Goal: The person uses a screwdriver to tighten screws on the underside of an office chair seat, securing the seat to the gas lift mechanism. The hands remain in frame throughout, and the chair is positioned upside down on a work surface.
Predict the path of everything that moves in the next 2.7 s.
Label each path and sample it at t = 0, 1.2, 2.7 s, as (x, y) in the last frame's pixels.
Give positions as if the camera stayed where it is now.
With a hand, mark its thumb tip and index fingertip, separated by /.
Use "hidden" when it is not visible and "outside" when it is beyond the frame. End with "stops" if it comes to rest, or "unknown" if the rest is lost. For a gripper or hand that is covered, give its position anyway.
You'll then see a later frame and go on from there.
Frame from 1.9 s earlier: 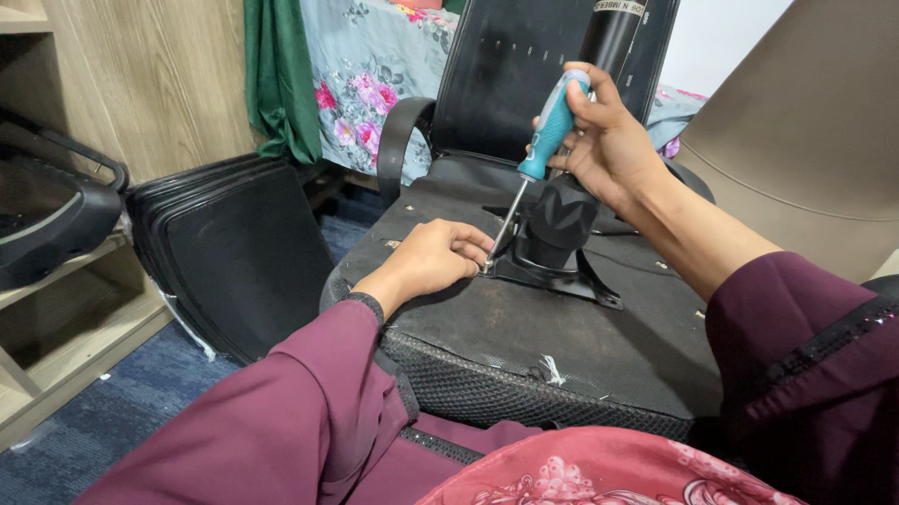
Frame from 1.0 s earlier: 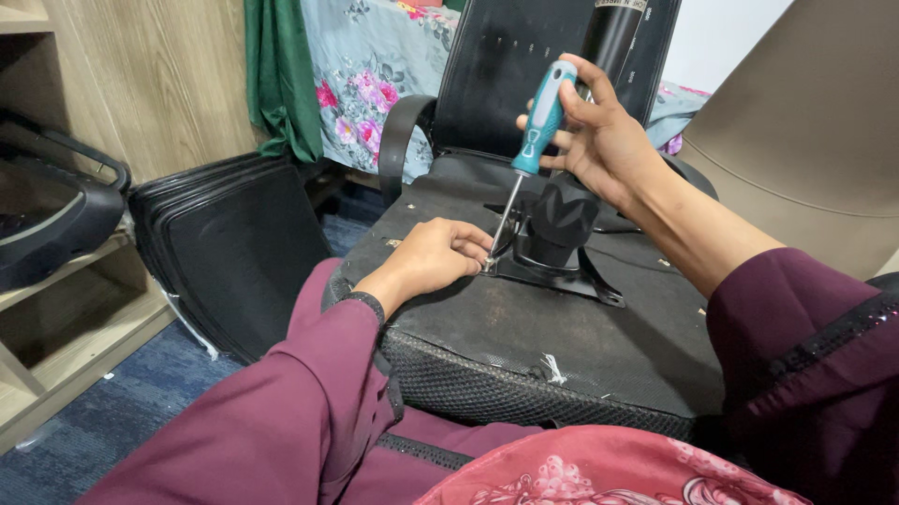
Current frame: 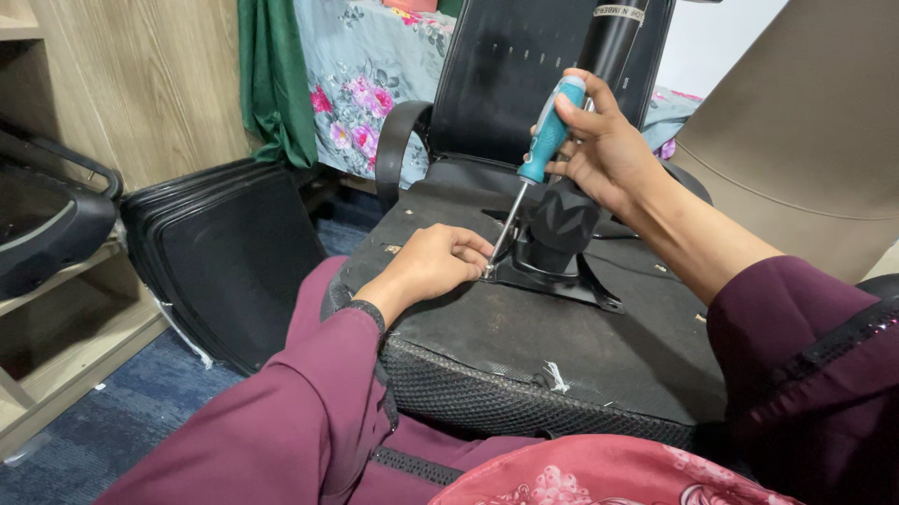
right hand: (560, 99)/(565, 69) (574, 82)/(558, 68) (570, 87)/(558, 76)

